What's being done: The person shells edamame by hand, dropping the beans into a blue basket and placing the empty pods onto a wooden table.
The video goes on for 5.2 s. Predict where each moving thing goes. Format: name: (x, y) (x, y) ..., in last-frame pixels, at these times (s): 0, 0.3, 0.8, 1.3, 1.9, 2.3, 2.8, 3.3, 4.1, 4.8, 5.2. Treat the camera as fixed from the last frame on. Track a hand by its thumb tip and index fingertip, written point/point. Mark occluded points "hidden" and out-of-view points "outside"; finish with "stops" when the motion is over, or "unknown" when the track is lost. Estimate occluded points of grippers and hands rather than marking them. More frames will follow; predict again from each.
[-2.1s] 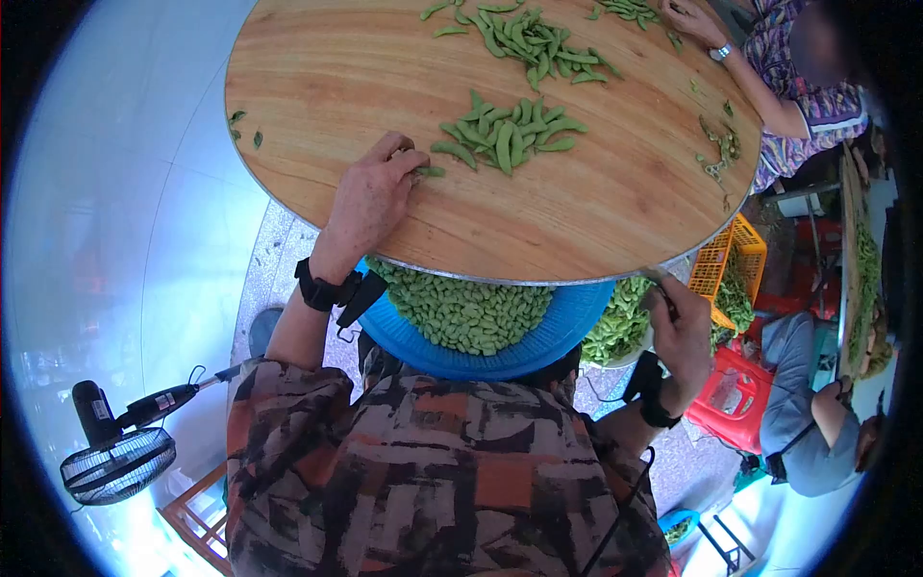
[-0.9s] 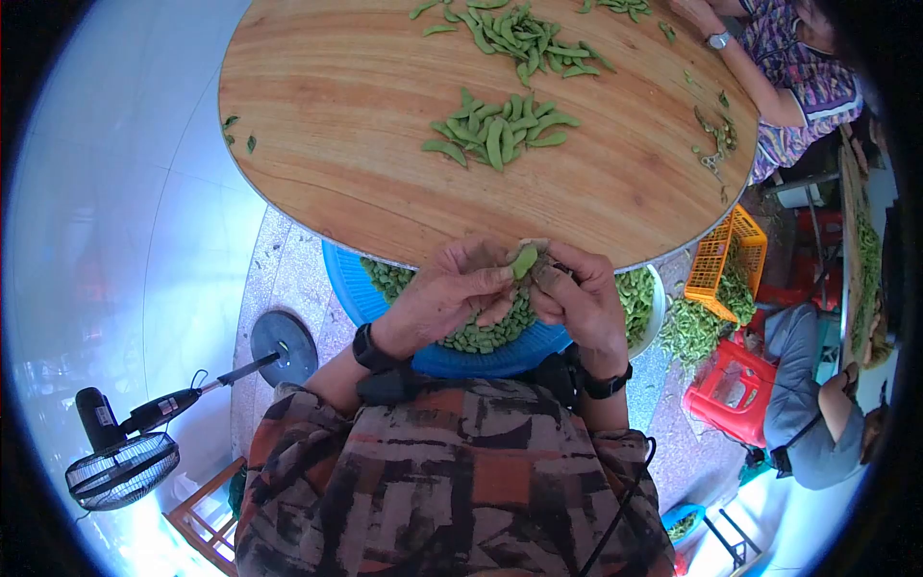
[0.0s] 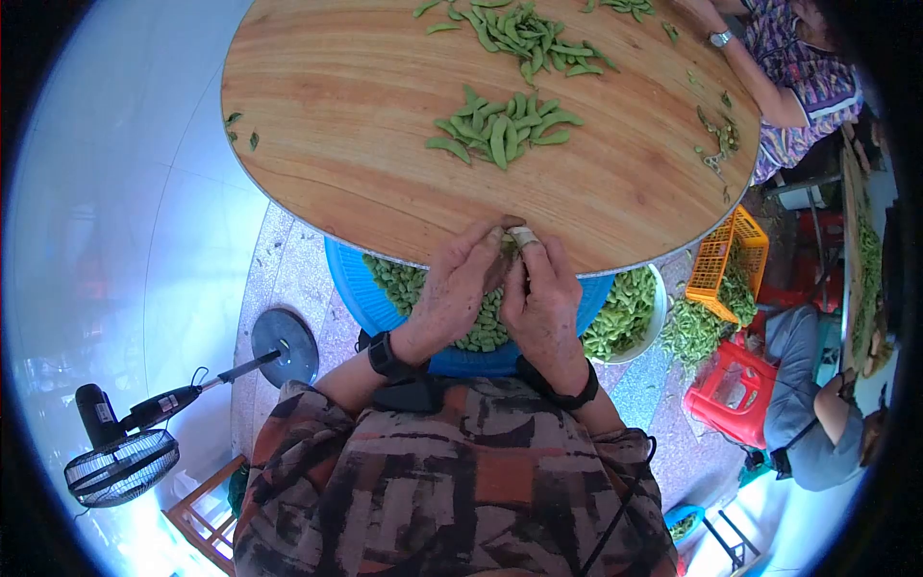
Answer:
small dark shelling blade: (526, 281) (535, 280) (550, 277) (678, 309) (569, 250) (566, 259) (563, 269) (561, 264) (569, 275) (634, 283) (596, 245)
green edamame pod: (448, 146) (448, 146) (448, 146) (450, 145) (525, 221) (523, 253) (523, 246) (510, 253) (520, 257) hidden hidden
left hand: (493, 235)/(517, 223) (480, 240)/(509, 219) (495, 250)/(517, 233) (420, 154)/(441, 134) (497, 232)/(498, 221) (497, 247)/(513, 247) (502, 257)/(512, 237) (498, 242)/(513, 257) (497, 276)/(517, 256) (491, 152)/(481, 132) (493, 175)/(499, 153)
right hand: (513, 265)/(519, 233) (507, 270)/(505, 241) (534, 255)/(533, 232) (673, 302)/(667, 281) (540, 236)/(523, 223) (545, 246)/(527, 242) (535, 260)/(525, 245) (530, 256)/(519, 248) (539, 264)/(536, 242) (618, 270)/(610, 253) (570, 230)/(561, 209)

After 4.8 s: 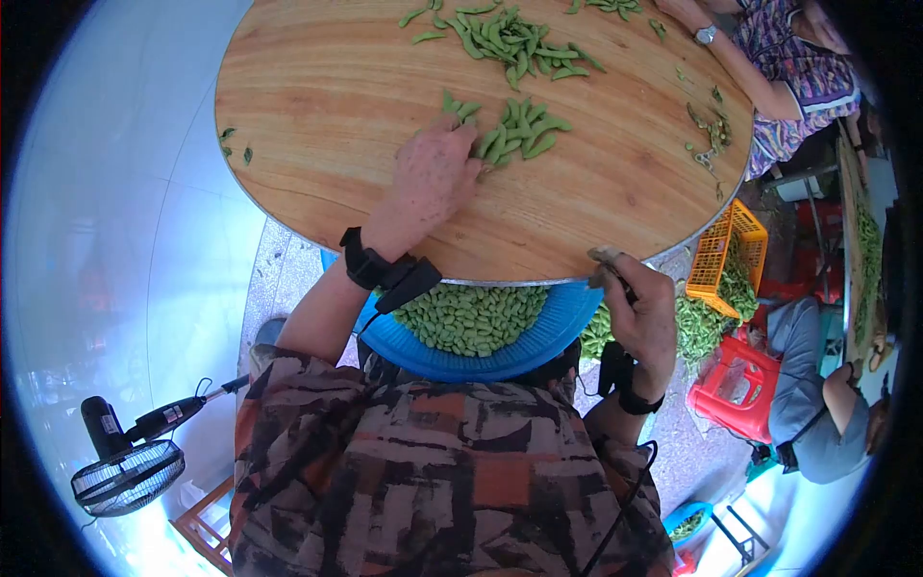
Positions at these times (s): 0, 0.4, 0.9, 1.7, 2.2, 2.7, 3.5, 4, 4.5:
small dark shelling blade: (625, 286) (584, 249) (556, 256) (550, 277) hidden hidden (639, 303) (603, 269) (558, 258)
green edamame pod: hidden (498, 167) (516, 228) (511, 250) (497, 242) (492, 245) (599, 292) hidden hidden
green edamame pod: hidden (502, 205) (501, 200) (501, 200) (501, 200) (501, 200) (501, 200) (527, 219) (520, 236)
left hand: (478, 160)/(467, 141) (479, 184)/(484, 162) (475, 253)/(495, 230) (505, 260)/(503, 246) (489, 252)/(516, 237) (486, 242)/(519, 230) (492, 323)/(506, 303) (514, 235)/(510, 218) (504, 254)/(507, 236)
right hand: (608, 273)/(599, 256) (558, 235)/(549, 215) (528, 246)/(520, 245) (527, 270)/(518, 254) (506, 266)/(508, 250) (505, 267)/(506, 236) (619, 295)/(607, 277) (586, 257)/(580, 243) (532, 250)/(517, 250)

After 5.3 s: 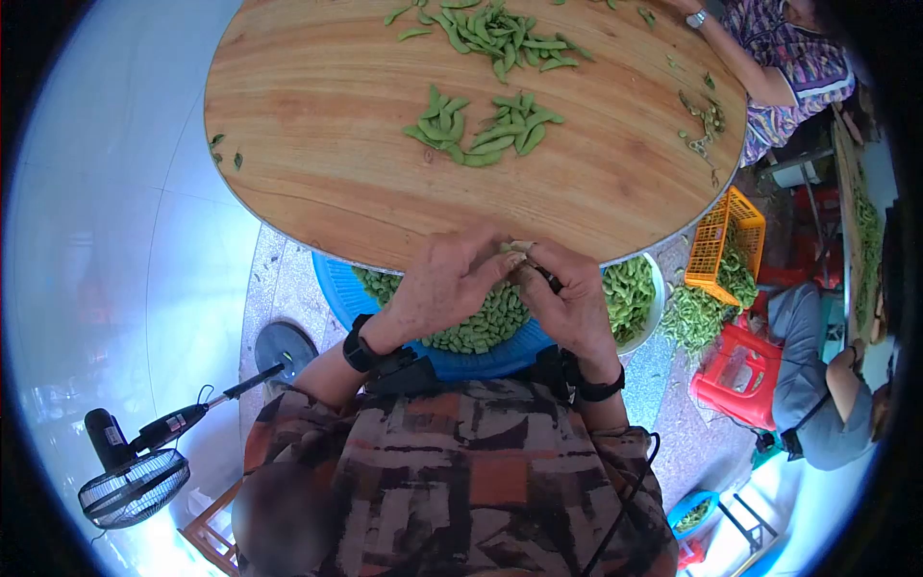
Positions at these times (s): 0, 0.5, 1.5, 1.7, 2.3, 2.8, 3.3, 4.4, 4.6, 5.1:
small dark shelling blade: (549, 278) (519, 280) (553, 265) (627, 288) (592, 248) (553, 236) (558, 254) (627, 281) (661, 298) (574, 230)
green edamame pod: (512, 248) (498, 238) (514, 238) (586, 275) hidden hidden hidden hidden hidden hidden
green edamame pod: (482, 159) (482, 159) (482, 159) (482, 159) (515, 179) (514, 208) (520, 228) (583, 266) hidden hidden
left hand: (503, 256)/(505, 244) (491, 245)/(519, 226) (499, 256)/(517, 249) (482, 310)/(488, 298) (494, 199)/(492, 180) (502, 228)/(494, 220) (517, 233)/(512, 229) (498, 280)/(517, 271) (480, 201)/(488, 185) (499, 194)/(494, 181)
right hand: (524, 273)/(512, 253) (507, 260)/(508, 238) (524, 254)/(522, 244) (602, 281)/(596, 274) (575, 236)/(569, 211) (527, 226)/(511, 224) (529, 247)/(523, 239) (601, 273)/(593, 256) (644, 294)/(636, 275) (554, 220)/(540, 209)

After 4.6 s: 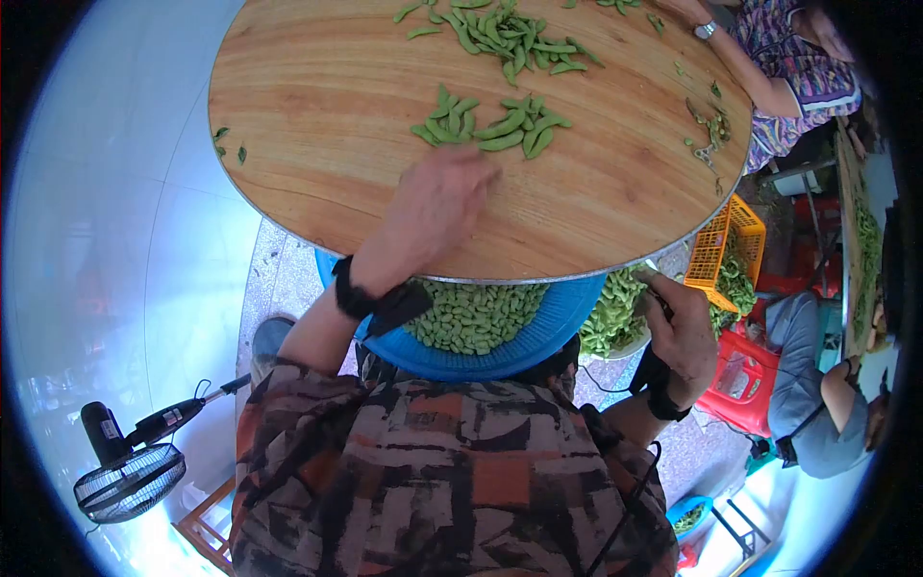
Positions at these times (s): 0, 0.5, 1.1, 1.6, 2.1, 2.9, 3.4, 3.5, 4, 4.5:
small dark shelling blade: (663, 304) (581, 236) (574, 246) (567, 256) (533, 282) (673, 307) (595, 235) (577, 229) (568, 244) (559, 259)
green edamame pod: hidden (524, 183) (527, 242) (531, 231) (496, 227) hidden hidden hidden hidden hidden
green edamame pod: (500, 141) (500, 141) (500, 141) (500, 141) (500, 141) (500, 141) (527, 160) (530, 185) (514, 226) (520, 239)
left hand: (488, 204)/(496, 188) (507, 197)/(503, 184) (501, 248)/(508, 221) (512, 235)/(516, 231) (488, 219)/(513, 216) (474, 200)/(485, 187) (501, 181)/(504, 163) (505, 203)/(506, 189) (494, 238)/(502, 231) (505, 232)/(506, 224)
right hand: (648, 301)/(640, 281) (561, 225)/(547, 214) (545, 243)/(540, 253) (546, 246)/(542, 228) (517, 260)/(511, 230) (643, 313)/(639, 291) (569, 220)/(559, 201) (550, 216)/(534, 201) (537, 229)/(526, 237) (538, 256)/(534, 248)

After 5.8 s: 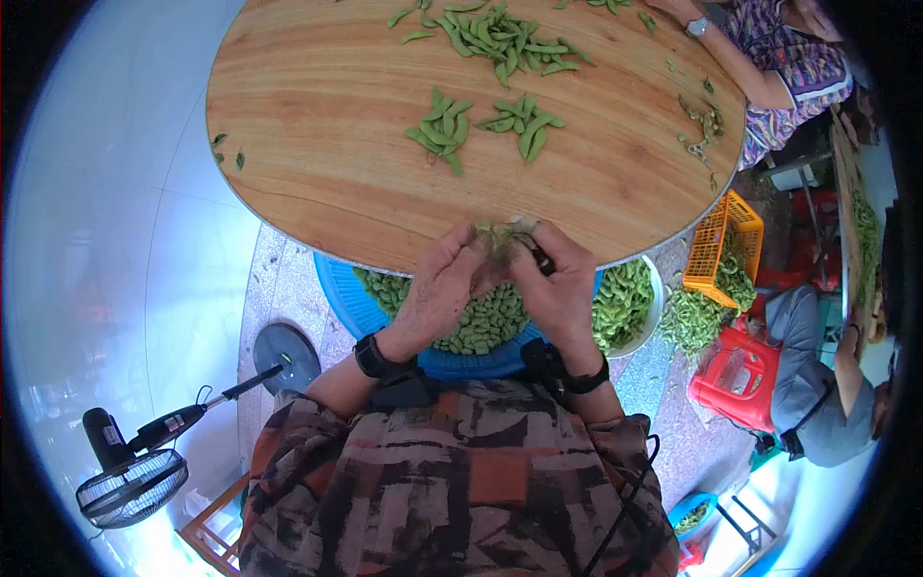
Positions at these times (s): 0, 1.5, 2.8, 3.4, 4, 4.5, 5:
small dark shelling blade: (541, 258) (555, 242) (542, 255) (676, 276) (590, 250) (564, 238) (551, 240)
green edamame pod: (500, 237) (506, 221) (513, 220) hidden hidden hidden hidden
bunch of edamame pods: (526, 124) (526, 124) (526, 124) (535, 117) (488, 186) (478, 187) (467, 188)
green edamame pod: hidden hidden hidden hidden hidden (501, 180) (517, 217)
left hand: (479, 240)/(500, 231) (488, 236)/(507, 240) (487, 238)/(501, 235) (536, 145)/(541, 117) (491, 198)/(508, 174) (480, 186)/(484, 173) (493, 229)/(487, 213)
right hand: (516, 246)/(514, 227) (529, 236)/(525, 218) (526, 239)/(525, 205) (663, 271)/(670, 256) (568, 240)/(568, 220) (538, 225)/(526, 205) (524, 231)/(510, 233)

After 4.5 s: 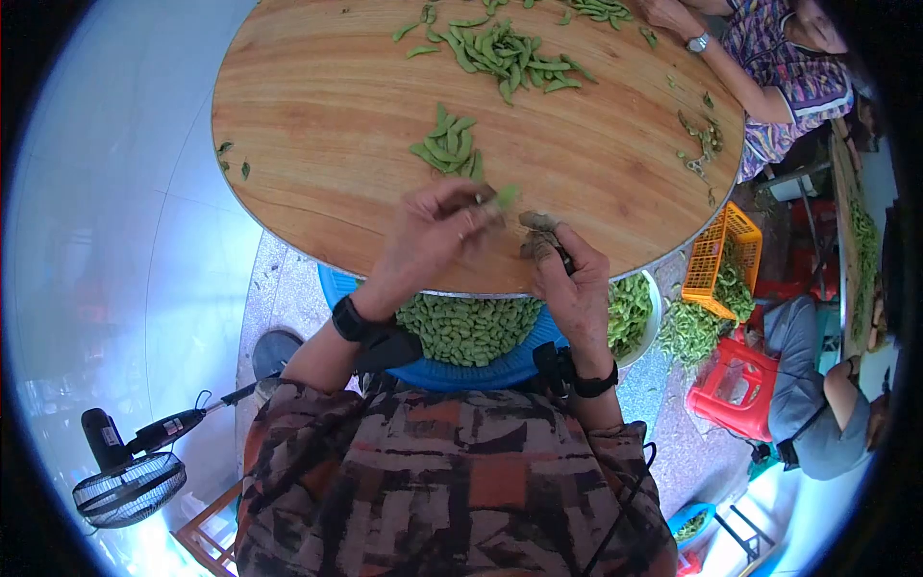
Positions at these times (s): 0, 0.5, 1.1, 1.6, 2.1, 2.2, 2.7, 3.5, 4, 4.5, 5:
small dark shelling blade: (564, 257) (551, 258) (545, 288) (523, 294) (539, 290) (560, 290) (676, 302) (551, 276) (547, 283) (543, 290) (549, 294)
green edamame pod: (503, 199) (518, 236) (509, 257) (496, 263) (504, 264) (522, 270) hidden hidden hidden hidden hidden
green edamame pod: hidden hidden hidden (465, 230) (465, 230) (465, 230) (464, 228) (513, 251) (516, 283) (504, 258) (508, 269)
left hand: (483, 206)/(487, 193) (495, 247)/(489, 232) (512, 274)/(508, 246) (488, 281)/(500, 252) (483, 279)/(511, 266) (488, 289)/(515, 277) (463, 237)/(458, 224) (472, 273)/(492, 250) (495, 298)/(501, 292) (507, 272)/(497, 255) (495, 279)/(497, 257)
right hand: (539, 243)/(527, 223) (525, 249)/(512, 251) (523, 282)/(511, 262) (507, 284)/(501, 259) (519, 277)/(518, 260) (537, 280)/(534, 266) (674, 295)/(675, 279) (521, 271)/(513, 258) (532, 281)/(514, 269) (526, 284)/(515, 264) (524, 291)/(515, 276)

